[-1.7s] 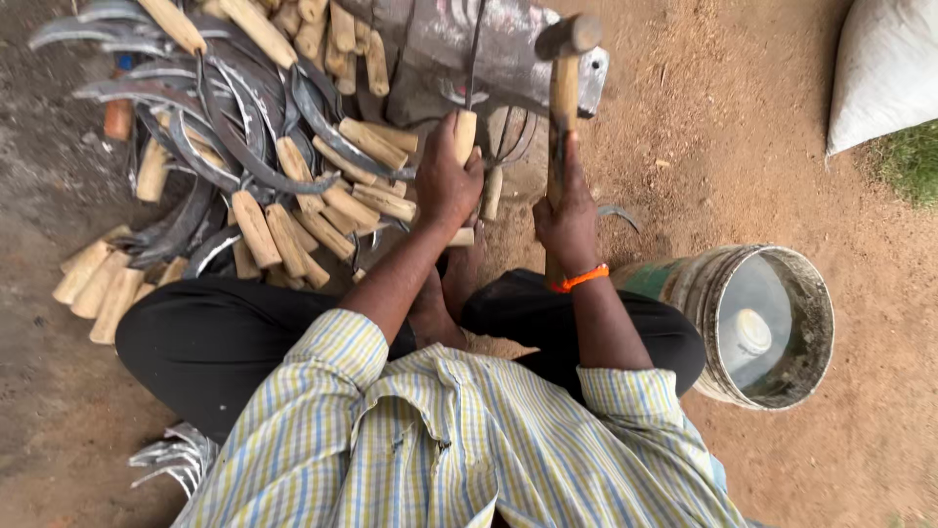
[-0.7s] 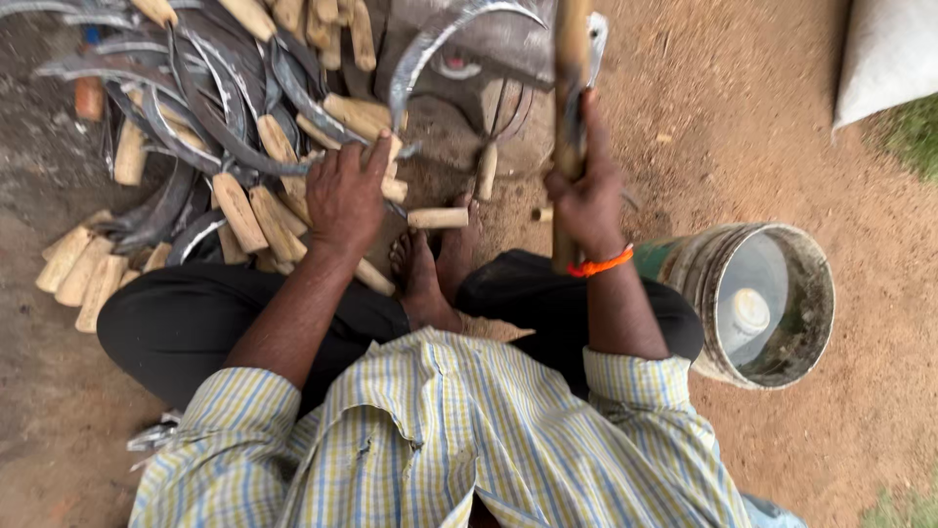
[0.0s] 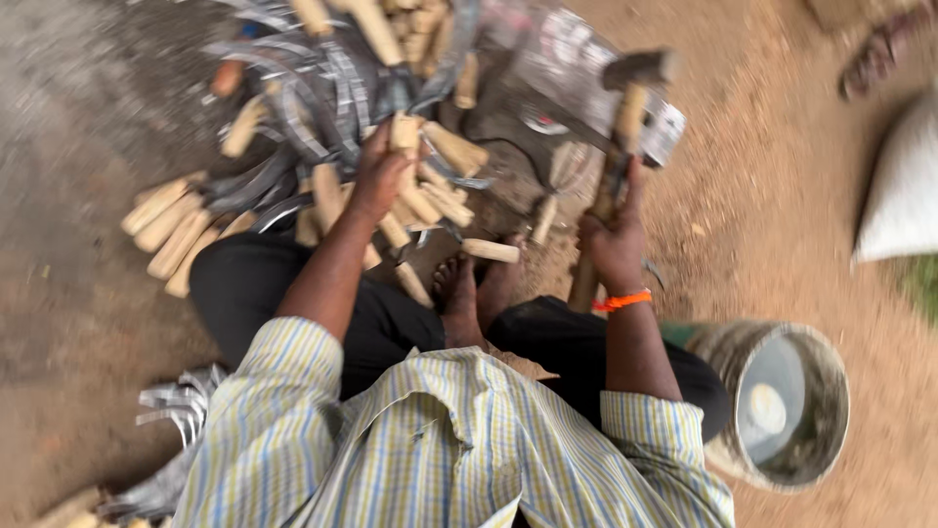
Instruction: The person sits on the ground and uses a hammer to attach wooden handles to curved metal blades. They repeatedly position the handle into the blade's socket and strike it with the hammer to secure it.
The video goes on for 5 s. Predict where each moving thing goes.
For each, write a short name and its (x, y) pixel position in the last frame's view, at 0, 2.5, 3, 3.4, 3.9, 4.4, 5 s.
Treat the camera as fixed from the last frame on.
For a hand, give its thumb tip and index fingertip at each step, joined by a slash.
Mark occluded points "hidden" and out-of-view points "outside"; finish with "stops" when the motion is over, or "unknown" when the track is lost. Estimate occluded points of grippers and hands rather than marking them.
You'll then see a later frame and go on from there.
wooden-handled hammer: (620, 147) (606, 166) stops
sickle with wooden handle: hidden hidden hidden hidden (344, 52) (399, 22) hidden
left hand: (420, 148)/(424, 118) (230, 441)/(197, 409) unknown
right hand: (586, 221)/(636, 159) (684, 210)/(695, 161) (694, 256)/(710, 221) (673, 250)/(685, 231) (680, 249)/(696, 218) (666, 210)/(682, 165) (565, 198)/(575, 174)

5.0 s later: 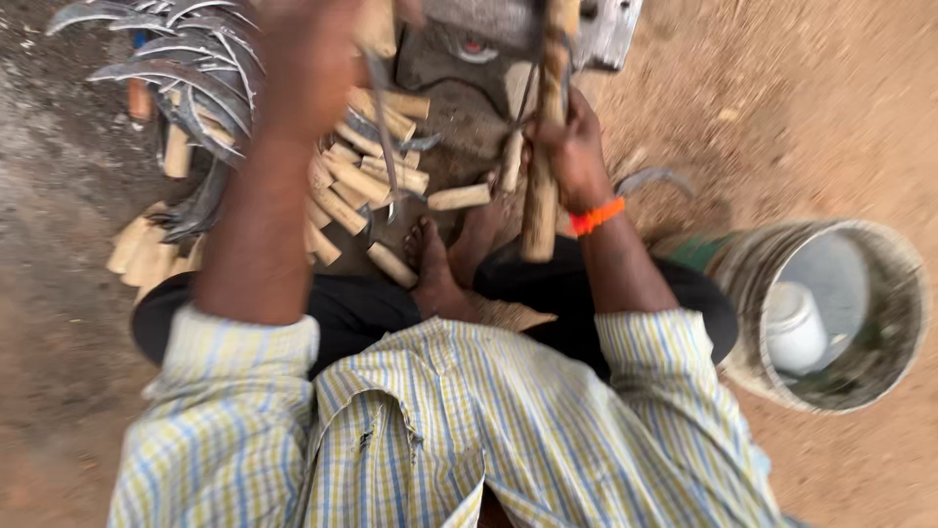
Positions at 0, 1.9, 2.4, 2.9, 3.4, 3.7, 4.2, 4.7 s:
wooden-handled hammer: (554, 88) (822, 42) outside (589, 85) (567, 96) (563, 95) (572, 101) (599, 55)
sickle with wooden handle: hidden (537, 17) (540, 10) (487, 43) (395, 15) (482, 51) (480, 52) (450, 82)
right hand: (532, 130)/(542, 96) (754, 179)/outside (670, 89)/outside (580, 156)/(613, 68) (559, 153)/(590, 63) (556, 155)/(588, 67) (574, 156)/(601, 68) (621, 86)/outside

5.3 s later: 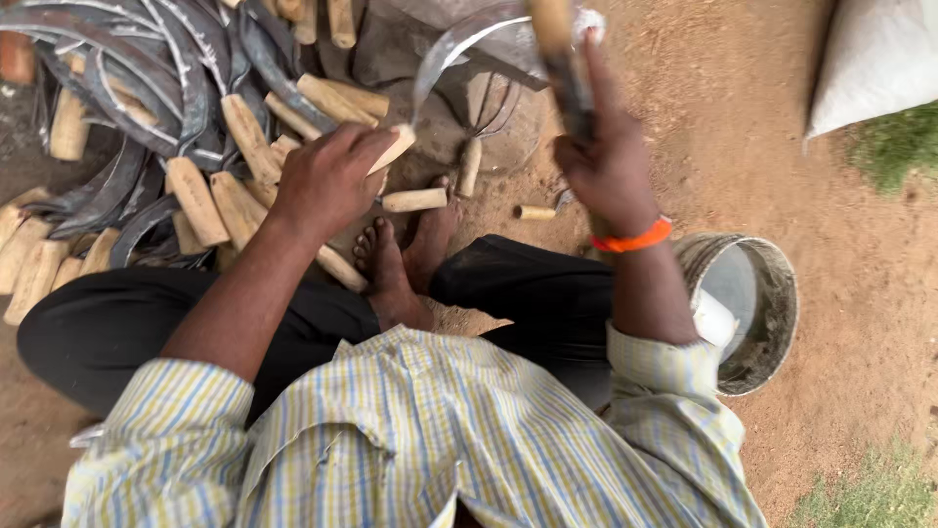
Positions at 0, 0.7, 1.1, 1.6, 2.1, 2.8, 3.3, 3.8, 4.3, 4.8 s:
wooden-handled hammer: (564, 66) (556, 80) (591, 70) (563, 69) (614, 86) (565, 84) (608, 76) (567, 108) (551, 89) (558, 82)
sickle with wooden handle: (432, 66) (471, 47) (481, 42) (474, 48) (452, 73) (419, 78) (383, 75) (454, 48) (484, 11) (475, 24)
left hand: (384, 178)/(393, 130) (419, 135)/(432, 88) (431, 127)/(445, 80) (420, 143)/(430, 95) (392, 172)/(410, 130) (370, 200)/(377, 152) (351, 201)/(353, 158) (397, 110)/(403, 90) (439, 67)/(442, 54) (427, 84)/(429, 69)
right hand: (574, 140)/(595, 40) (544, 139)/(575, 33) (573, 123)/(627, 58) (563, 140)/(581, 42) (595, 143)/(637, 42) (573, 138)/(602, 33) (580, 135)/(623, 39) (569, 167)/(597, 75) (582, 118)/(629, 32) (554, 151)/(578, 54)

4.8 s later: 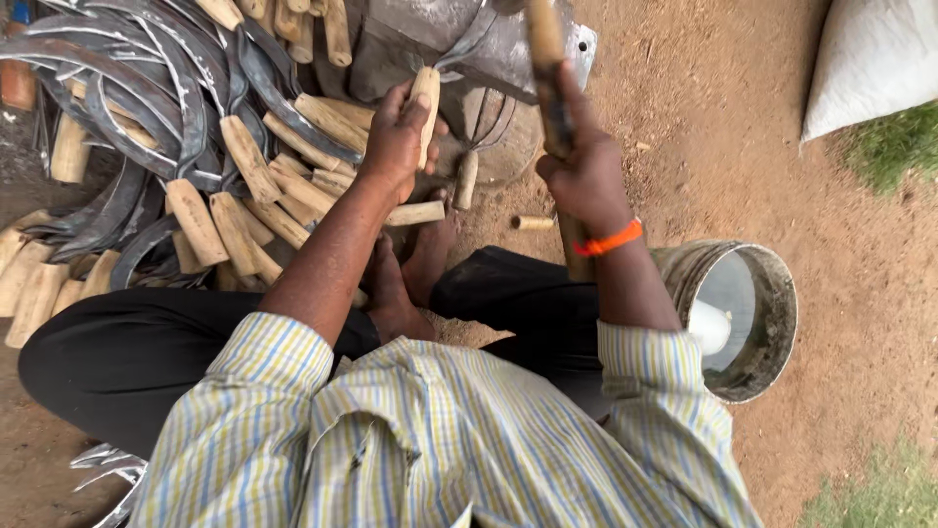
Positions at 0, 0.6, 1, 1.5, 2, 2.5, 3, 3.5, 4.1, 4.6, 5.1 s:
wooden-handled hammer: (553, 95) (579, 86) (589, 83) (559, 88) (574, 78) (562, 81) (542, 121) (528, 123) (545, 95) (538, 118) (543, 117)
sickle with wooden handle: (469, 40) (469, 51) (467, 62) (461, 78) (453, 92) (445, 112) (455, 61) (448, 52) (417, 49) outside outside
left hand: (424, 99)/(425, 84) (420, 108)/(423, 96) (416, 121)/(417, 105) (394, 140)/(398, 124) (386, 152)/(389, 132) (365, 169)/(375, 154) (416, 185)/(401, 137) (413, 167)/(400, 117) (381, 148)/(365, 102) (349, 114)/(338, 92) (380, 18)/outside
right hand: (551, 163)/(572, 68) (548, 155)/(591, 78) (561, 148)/(606, 77) (546, 152)/(573, 67) (553, 133)/(590, 40) (539, 138)/(569, 44) (537, 184)/(559, 107) (524, 186)/(543, 104) (533, 170)/(562, 82) (523, 166)/(567, 94) (527, 191)/(569, 100)

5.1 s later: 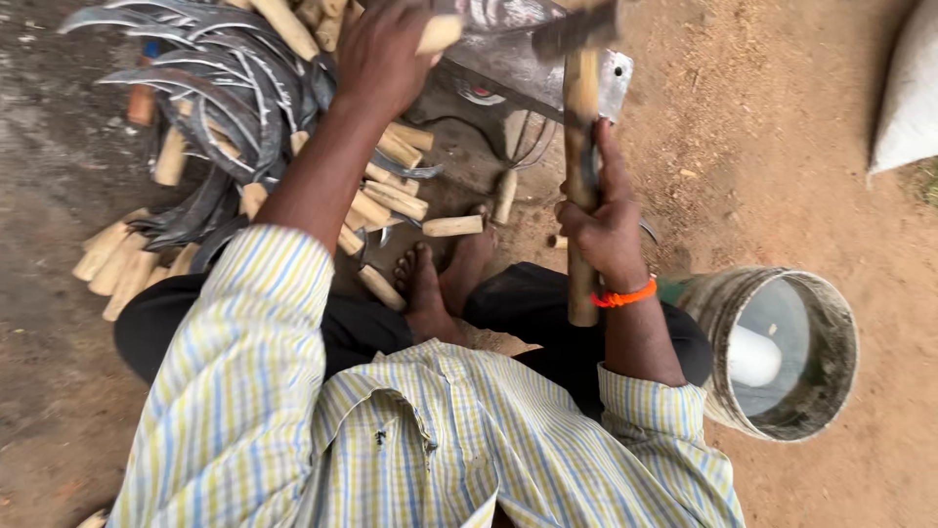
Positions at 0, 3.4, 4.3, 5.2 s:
wooden-handled hammer: (582, 139) (561, 176) stops
sickle with wooden handle: (324, 91) (324, 91) (218, 234) (344, 182)
left hand: (437, 52)/(429, 16) (313, 52)/(312, 44) (234, 231)/(245, 202) (307, 146)/(324, 145)
right hand: (564, 208)/(606, 123) (575, 219)/(595, 169) (580, 211)/(606, 169) (604, 492)/(559, 469)

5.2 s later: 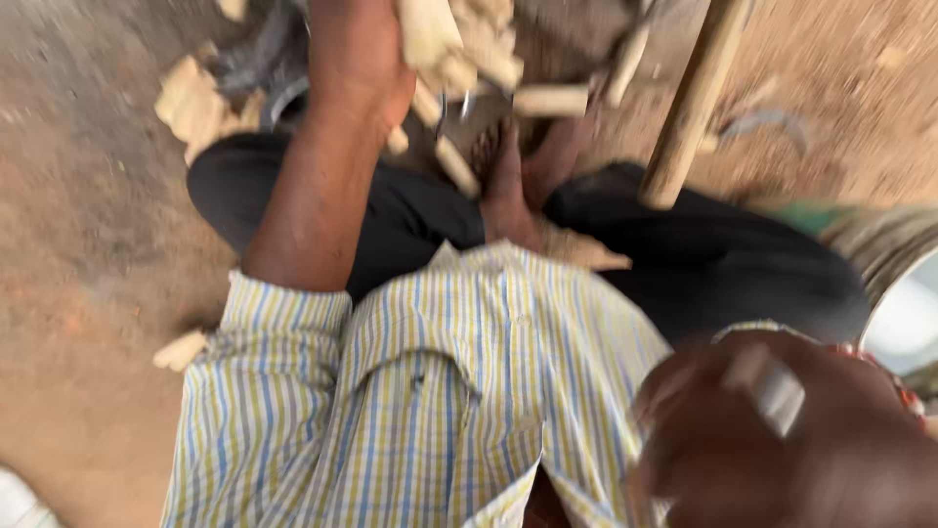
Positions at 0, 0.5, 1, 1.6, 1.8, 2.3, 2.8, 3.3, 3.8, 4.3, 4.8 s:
wooden-handled hammer: (715, 51) (700, 6) outside outside outside outside (832, 28) (755, 13) (808, 10) outside outside
sickle with wooden handle: (425, 22) outside outside outside outside (681, 36) (602, 61) (614, 59) (615, 34) outside outside
right hand: (705, 447)/(655, 413) (664, 51)/outside (882, 155)/outside (869, 89)/outside (873, 107)/outside (808, 118)/outside (744, 90)/outside (731, 71)/outside (754, 66)/outside outside outside

